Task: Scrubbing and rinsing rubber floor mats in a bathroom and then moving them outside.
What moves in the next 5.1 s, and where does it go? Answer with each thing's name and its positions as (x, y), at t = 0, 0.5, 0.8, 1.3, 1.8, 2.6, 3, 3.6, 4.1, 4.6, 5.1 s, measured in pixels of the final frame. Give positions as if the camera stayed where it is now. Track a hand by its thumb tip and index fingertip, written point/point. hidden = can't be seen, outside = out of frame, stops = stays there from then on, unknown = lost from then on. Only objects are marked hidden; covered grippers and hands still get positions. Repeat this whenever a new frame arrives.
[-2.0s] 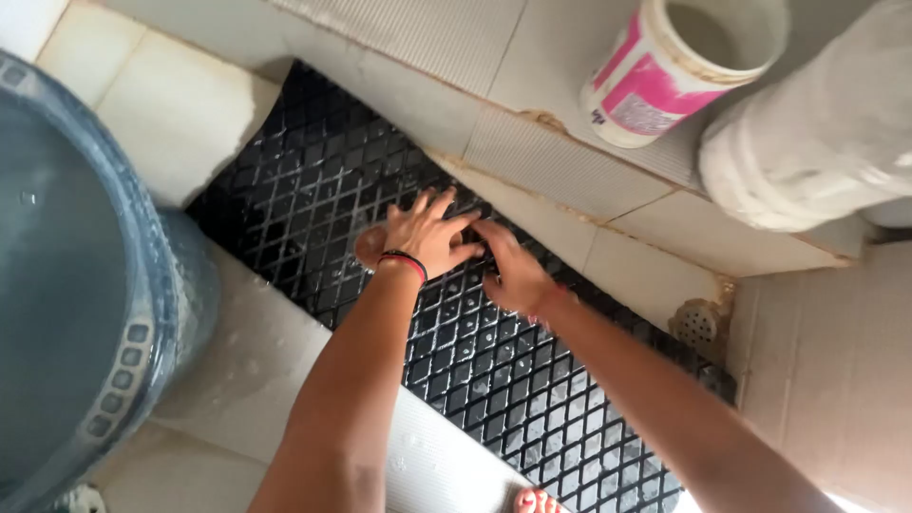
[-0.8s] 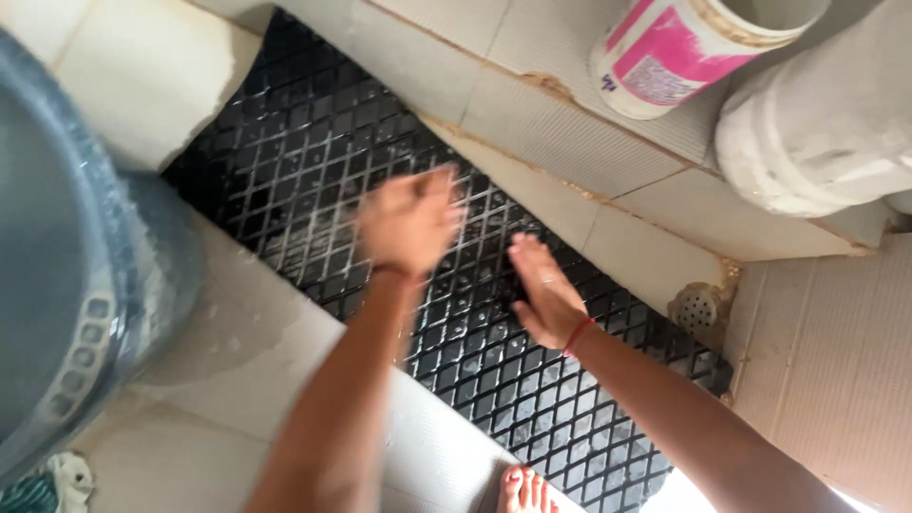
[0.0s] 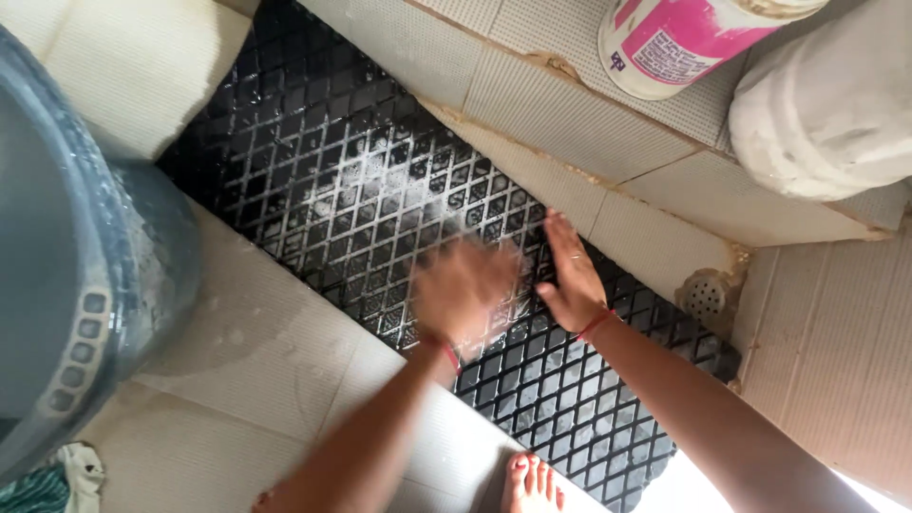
wooden scrub brush: (470, 274) (352, 259) (340, 234) (538, 274) (483, 211) (515, 291) (313, 216) (436, 274) (290, 179) (404, 194) (431, 172)
black rubber floor mat: (435, 254) (435, 254) (435, 254) (435, 254) (435, 254) (435, 254) (447, 268) (500, 321) (463, 300) stops
left hand: (504, 258)/(464, 228) (382, 226)/(373, 227) (371, 238)/(346, 214) (567, 291)/(579, 268) (481, 200)/(463, 183) (525, 313)/(531, 270) (351, 232)/(329, 182) (474, 251)/(467, 255) (327, 148)/(331, 162) (428, 186)/(428, 179) (458, 180)/(450, 157)
right hand: (537, 288)/(545, 219) (516, 294)/(524, 233) (522, 287)/(528, 230) (603, 256)/(590, 227) (589, 271)/(587, 234) (577, 275)/(583, 237) (559, 246)/(596, 264) (623, 296)/(667, 321) (483, 277)/(502, 214) (471, 299)/(495, 202) (473, 271)/(514, 183)

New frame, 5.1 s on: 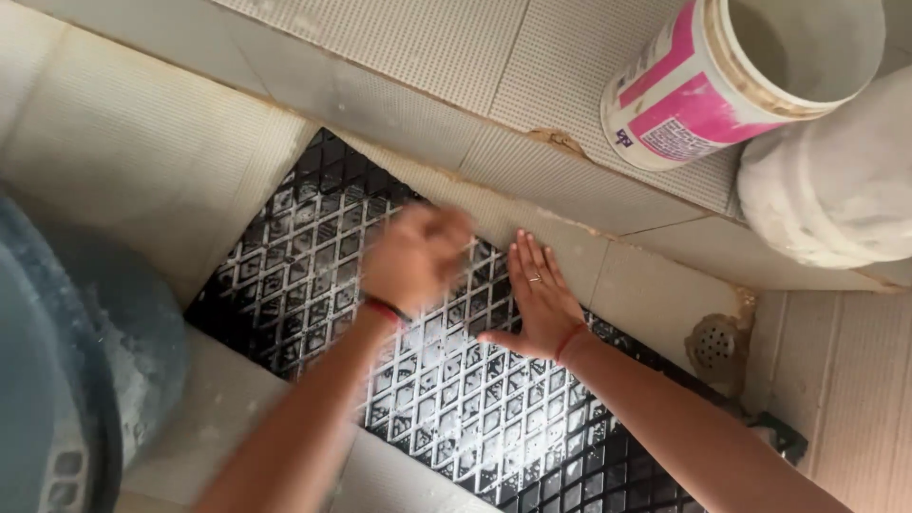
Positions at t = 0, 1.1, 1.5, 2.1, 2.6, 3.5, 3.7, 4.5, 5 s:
wooden scrub brush: (428, 242) (447, 252) (415, 319) (409, 372) (363, 344) (531, 297) (381, 210) (323, 320) (314, 318)
left hand: (456, 249)/(447, 225) (477, 242)/(470, 238) (445, 341)/(444, 295) (426, 363)/(436, 354) (401, 335)/(402, 318) (548, 323)/(555, 291) (418, 238)/(410, 193) (347, 293)/(338, 293) (374, 285)/(382, 303)
right hand: (477, 337)/(513, 243) (481, 330)/(514, 243) (493, 329)/(493, 274) (505, 320)/(503, 274) (513, 394)/(504, 329) (612, 336)/(621, 271) (596, 327)/(603, 274) (552, 354)/(561, 298) (559, 350)/(560, 300)

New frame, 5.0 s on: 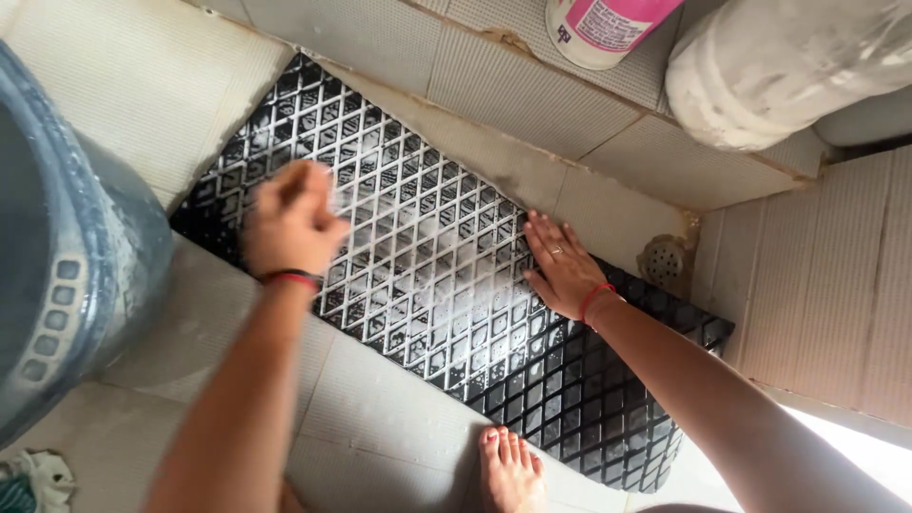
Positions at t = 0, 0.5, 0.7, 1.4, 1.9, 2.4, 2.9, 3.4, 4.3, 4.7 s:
wooden scrub brush: (295, 200) (509, 266) (487, 270) (447, 263) (332, 215) (444, 215) (530, 251) (348, 190) (293, 154) (275, 155)
left hand: (350, 170)/(358, 194) (530, 284)/(518, 233) (497, 261)/(502, 217) (449, 247)/(456, 208) (355, 209)/(325, 170) (487, 213)/(466, 221) (546, 273)/(547, 233) (361, 219)/(373, 140) (275, 259)/(238, 226) (282, 311)/(234, 263)
right hand: (526, 270)/(528, 224) (552, 244)/(529, 211) (503, 266)/(489, 261) (572, 184)/(565, 208) (537, 248)/(540, 218) (512, 312)/(540, 213) (522, 297)/(534, 213) (491, 253)/(502, 217) (279, 175)/(291, 132) (264, 187)/(258, 167)

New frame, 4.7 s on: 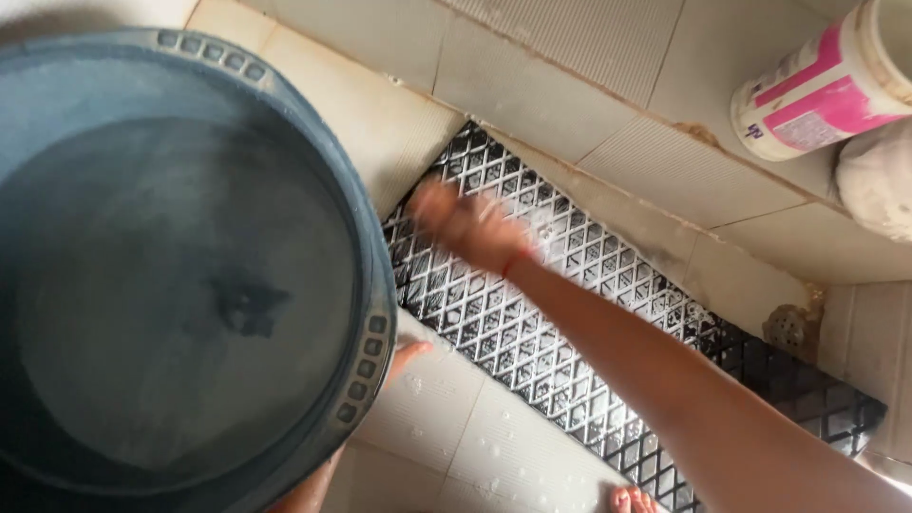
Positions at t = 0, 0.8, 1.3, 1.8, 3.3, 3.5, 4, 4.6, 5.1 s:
wooden scrub brush: (445, 214) (436, 286) (427, 248) (390, 251) (646, 390) (682, 384) (674, 321) (687, 356) (682, 348)
left hand: (424, 356)/(389, 307) (423, 355)/(391, 316) (433, 342)/(360, 283) (436, 345)/(370, 278) (492, 311)/(463, 257) (529, 357)/(517, 300) (531, 358)/(544, 312) (486, 342)/(482, 289) (475, 341)/(478, 290)
right hand: (435, 242)/(425, 223) (454, 283)/(436, 253) (449, 255)/(427, 235) (379, 271)/(357, 227) (632, 423)/(629, 372) (659, 398)/(698, 352) (646, 335)/(681, 295) (656, 369)/(697, 336) (655, 366)/(684, 318)

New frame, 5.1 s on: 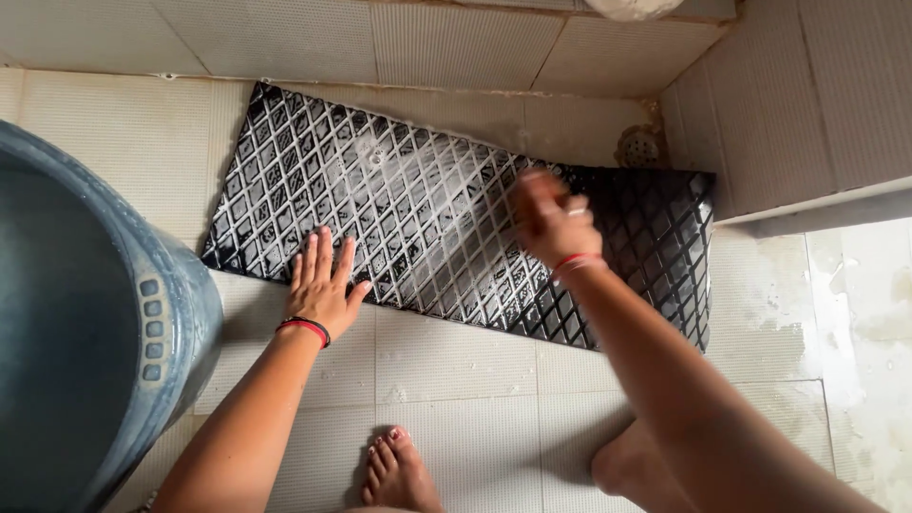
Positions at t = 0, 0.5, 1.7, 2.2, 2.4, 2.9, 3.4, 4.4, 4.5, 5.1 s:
wooden scrub brush: (539, 204) (449, 280) (395, 294) (428, 261) (394, 282) (383, 295) (519, 214) (348, 314) (370, 268) (342, 283)
left hand: (365, 281)/(347, 235) (366, 281)/(347, 235) (360, 298)/(345, 230) (348, 287)/(343, 230) (330, 285)/(344, 233) (333, 284)/(345, 237) (323, 280)/(343, 239) (305, 259)/(310, 228) (295, 259)/(299, 229) (307, 273)/(301, 236)
right hand: (523, 231)/(530, 177) (465, 270)/(436, 265) (409, 320)/(395, 283) (433, 274)/(425, 242) (416, 308)/(410, 285) (379, 329)/(377, 278) (501, 217)/(498, 193) (374, 310)/(361, 287) (421, 237)/(418, 222) (352, 313)/(335, 283)

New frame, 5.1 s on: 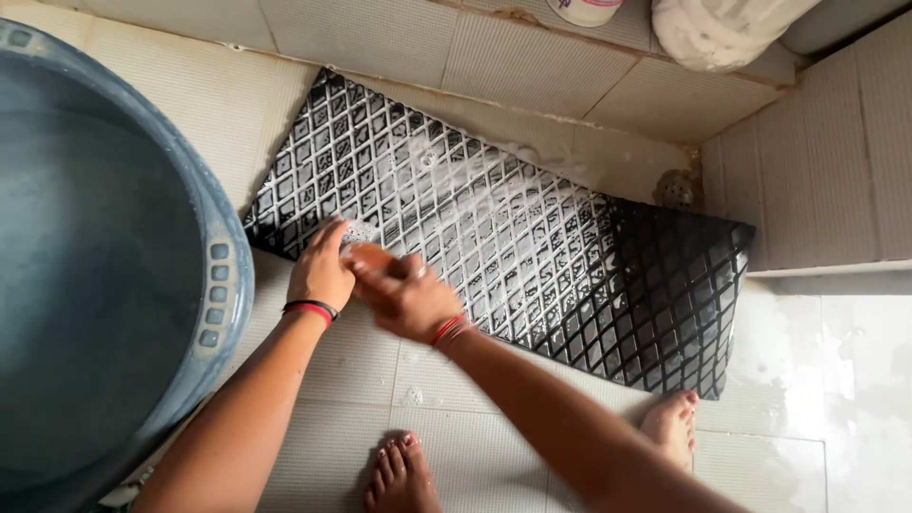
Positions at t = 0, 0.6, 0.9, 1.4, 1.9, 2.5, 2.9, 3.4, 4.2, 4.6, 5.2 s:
wooden scrub brush: (379, 275) (402, 283) (568, 212) (474, 255) (409, 292) (459, 263) (618, 216) (482, 245) (438, 276) (443, 258) (431, 272)
left hand: (344, 259)/(344, 221) (346, 271)/(350, 224) (335, 273)/(351, 231) (342, 266)/(359, 231) (347, 276)/(362, 230) (345, 283)/(366, 233) (343, 287)/(369, 240) (380, 285)/(368, 242) (375, 237)/(376, 228) (475, 306)/(405, 207) (456, 294)/(401, 221)
right hand: (384, 307)/(373, 273) (414, 308)/(401, 272) (543, 233)/(565, 195) (460, 273)/(466, 261) (412, 335)/(393, 280) (450, 269)/(442, 258) (593, 232)/(617, 189) (474, 285)/(470, 234) (457, 271)/(431, 238) (476, 254)/(437, 252) (456, 259)/(426, 279)

